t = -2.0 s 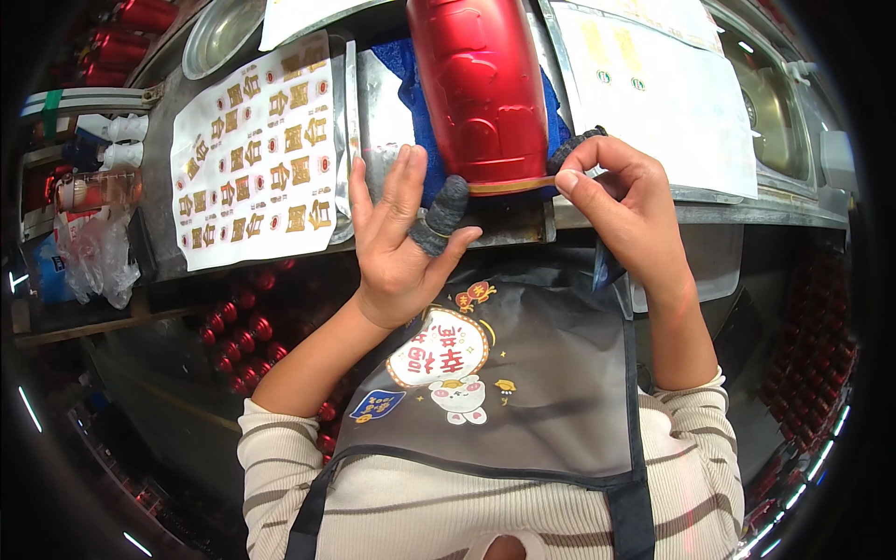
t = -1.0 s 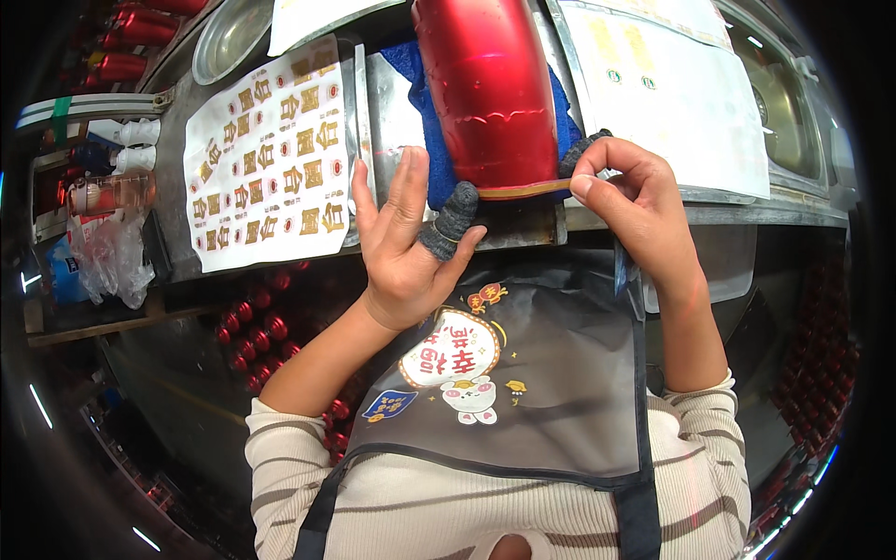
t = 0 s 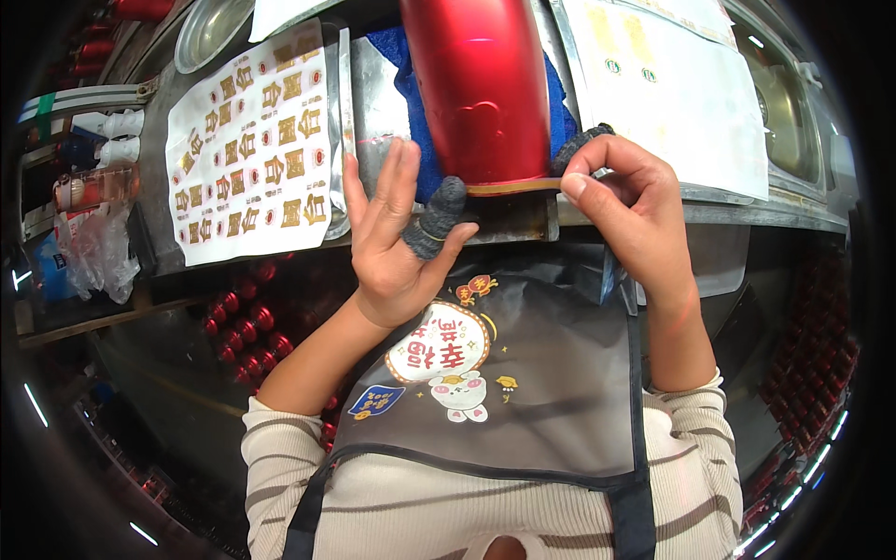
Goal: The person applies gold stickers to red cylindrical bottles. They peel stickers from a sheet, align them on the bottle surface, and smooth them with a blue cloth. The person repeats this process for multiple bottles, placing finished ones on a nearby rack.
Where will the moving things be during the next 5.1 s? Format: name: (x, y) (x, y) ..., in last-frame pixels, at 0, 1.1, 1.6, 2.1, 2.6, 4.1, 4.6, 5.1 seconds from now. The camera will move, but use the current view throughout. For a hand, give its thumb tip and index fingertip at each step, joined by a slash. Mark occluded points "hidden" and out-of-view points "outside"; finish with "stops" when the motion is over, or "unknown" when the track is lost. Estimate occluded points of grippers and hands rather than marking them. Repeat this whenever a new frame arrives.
red bottle: (479, 77) (484, 71) (478, 62) (472, 72) (464, 71) (447, 52) (474, 64) (472, 65)
thin gold strip decal: (512, 186) (522, 178) (502, 177) (504, 183) (489, 186) hidden (496, 177) (491, 174)
blue squeegee card: (610, 276) (530, 274) (571, 262) (526, 274) (532, 276) (540, 246) (616, 143) (655, 79)
left hand: (464, 227)/(453, 184) (469, 233)/(454, 190) (501, 191)/(518, 150) (463, 229)/(437, 179) (465, 223)/(456, 177) (485, 198)/(468, 193) (494, 174)/(457, 87) (467, 178)/(416, 96)
right hand: (566, 181)/(570, 183) (495, 185)/(558, 160) (550, 165)/(557, 157) (491, 189)/(544, 150) (517, 175)/(542, 149) (550, 162)/(541, 147) (545, 223)/(536, 191) (482, 262)/(457, 239)

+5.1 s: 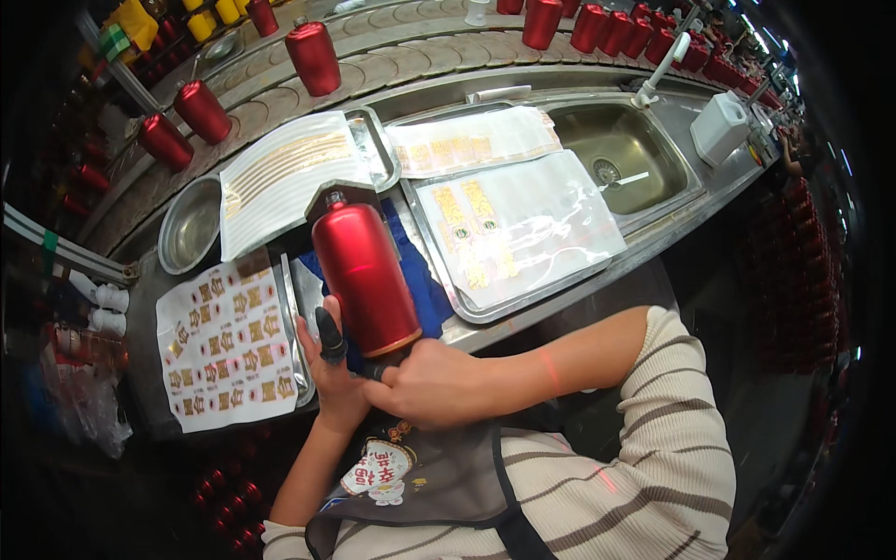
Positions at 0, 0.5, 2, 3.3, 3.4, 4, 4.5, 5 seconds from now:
thin gold strip decal: (393, 344) (393, 363) (401, 364) (381, 353) stops
blue squeegee card: (507, 220) (524, 173) (498, 237) (434, 331) (434, 330) (462, 265) (345, 213) (386, 292)
square gold text decal: hidden hidden (435, 223) (364, 268) stops
left hand: (381, 352)/(332, 304) (410, 365)/(332, 304) (421, 360)/(344, 294) (361, 292)/(341, 267) (361, 290)/(342, 266) (371, 293)/(338, 256) (360, 303)/(345, 285) (324, 303)/(347, 280)
right hand: (401, 405)/(378, 392) (497, 149)/(508, 130) (441, 211)/(445, 201) (380, 284)/(400, 231) (379, 283)/(399, 229) (430, 210)/(428, 207) (377, 236)/(365, 227) (393, 294)/(385, 287)

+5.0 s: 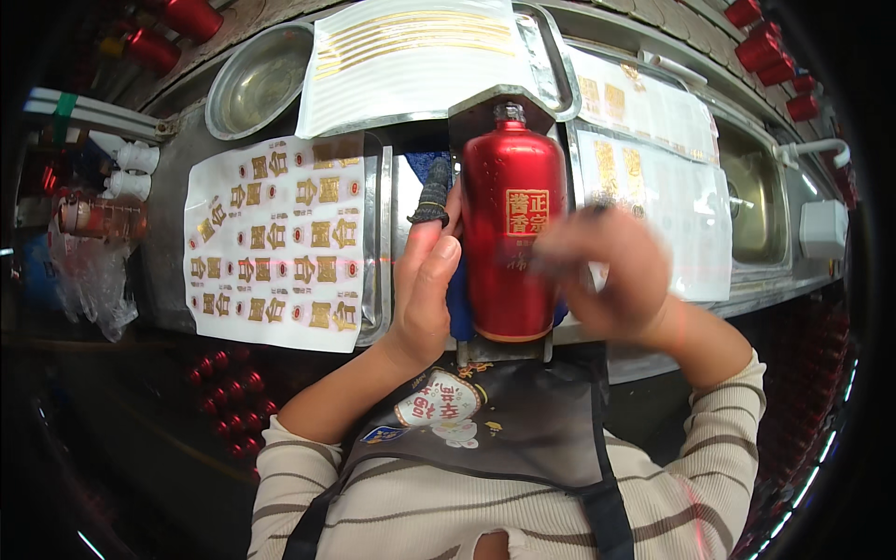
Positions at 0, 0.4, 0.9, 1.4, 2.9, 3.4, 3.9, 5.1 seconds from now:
red bottle: (512, 227) (513, 216) (515, 229) (533, 220) (539, 225) (522, 223) stops
thin gold strip decal: (512, 336) (505, 337) (521, 340) (522, 331) stops
blue squeegee card: (539, 260) (504, 247) (627, 242) (570, 328) (596, 342) (595, 330) (594, 316) (573, 295)
square gold text decal: (526, 221) (523, 210) (477, 218) hidden hidden hidden hidden hidden
large gold two-character decal: hidden hidden hidden hidden (284, 102) (330, 150) (535, 224) (533, 221)
left hand: (449, 238)/(476, 211) (443, 287)/(432, 203) (527, 335)/(471, 209) (543, 327)/(522, 225) (272, 85)/(260, 69) (293, 145)/(289, 126) (535, 154)/(538, 121) (535, 262)/(494, 185)
right hand: (544, 263)/(544, 257) (529, 306)/(522, 299) (641, 222)/(632, 213) (560, 279)/(587, 237) (583, 300)/(597, 250) (545, 317)/(577, 237) (570, 264)/(577, 197) (545, 245)/(548, 163)

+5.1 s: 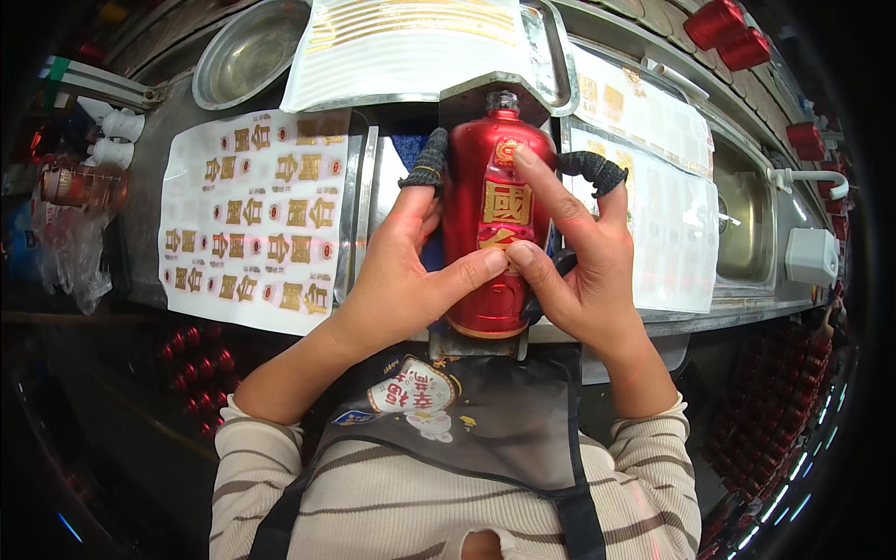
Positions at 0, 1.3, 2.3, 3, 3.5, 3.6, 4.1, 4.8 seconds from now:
blue squeegee card: (540, 297) (540, 247) (559, 234) (554, 311) (553, 311) (544, 316) (542, 318) (546, 267)
left hand: (504, 259)/(470, 177) (510, 263)/(475, 208) (507, 146)/(467, 132) (495, 258)/(458, 211) (488, 251)/(462, 191) (498, 261)/(466, 194) (498, 261)/(469, 200) (495, 182)/(470, 159)
right hand: (516, 243)/(527, 159) (508, 158)/(531, 133) (534, 143)/(541, 118) (537, 236)/(555, 172) (534, 238)/(558, 169) (528, 243)/(556, 171) (520, 246)/(555, 176) (535, 178)/(556, 138)

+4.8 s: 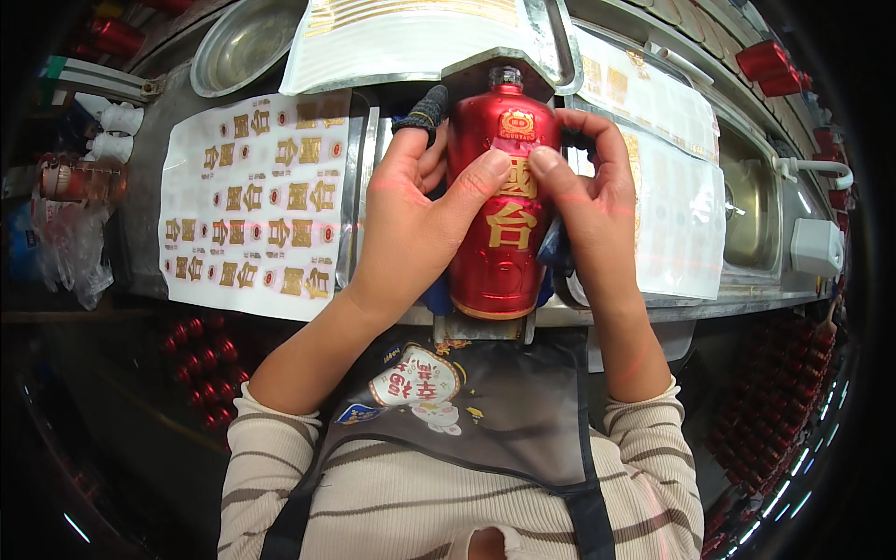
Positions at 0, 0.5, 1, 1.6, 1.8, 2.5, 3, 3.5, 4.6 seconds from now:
blue squeegee card: (553, 245) (592, 215) (521, 142) (565, 130) (477, 313) (591, 217) (533, 304) (532, 311) (572, 279)
left hand: (500, 157)/(473, 136) (525, 144)/(490, 119) (511, 222)/(456, 141) (488, 214)/(459, 158) (435, 199)/(442, 176) (496, 247)/(500, 194) (510, 219)/(463, 199) (493, 184)/(440, 174) (515, 200)/(479, 181)
right hand: (540, 153)/(560, 116) (590, 133)/(572, 121) (536, 123)/(545, 94) (562, 150)/(569, 122) (496, 332)/(492, 326) (596, 204)/(607, 195) (529, 224)/(561, 199) (519, 234)/(563, 201) (567, 210)/(577, 189)

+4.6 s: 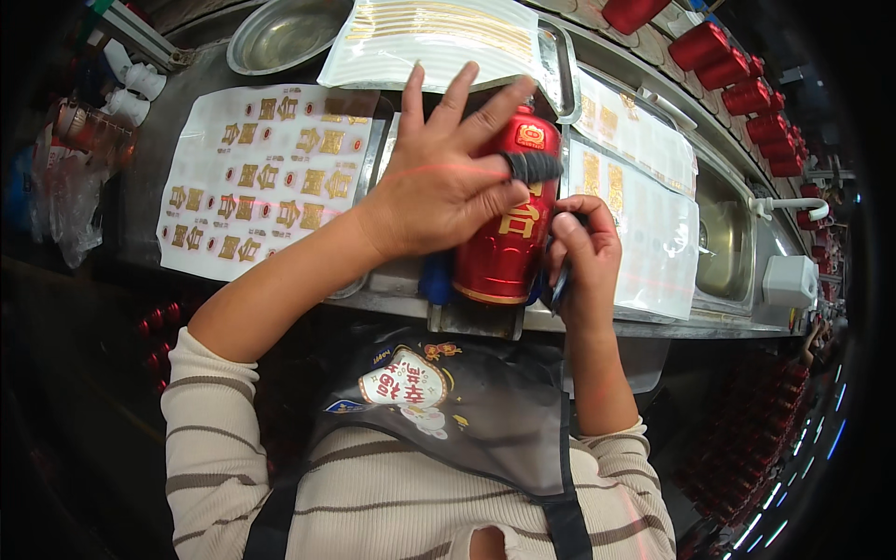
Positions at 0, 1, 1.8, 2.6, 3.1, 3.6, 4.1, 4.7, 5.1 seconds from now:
blue squeegee card: (561, 284) (555, 243) (692, 298) (637, 315) (560, 334) (554, 327) (552, 322) (568, 315) (541, 323)
gold band decal with green seal: (616, 210) (616, 210) (663, 232) (630, 296) (497, 257) stops
left hand: (521, 203)/(488, 187) (491, 209)/(475, 167) (402, 173)/(400, 186) (606, 300)/(636, 211) (434, 244)/(428, 215) (438, 235)/(432, 222) (442, 235)/(435, 224) (439, 225)/(427, 189) (474, 234)/(466, 185)
right hand: (562, 221)/(570, 206) (568, 216)/(583, 212) (684, 250)/(703, 249) (679, 311)/(692, 307) (550, 274)/(556, 276) (540, 265)/(545, 266) (536, 260)/(543, 262) (567, 250)/(579, 226) (522, 249)/(546, 216)

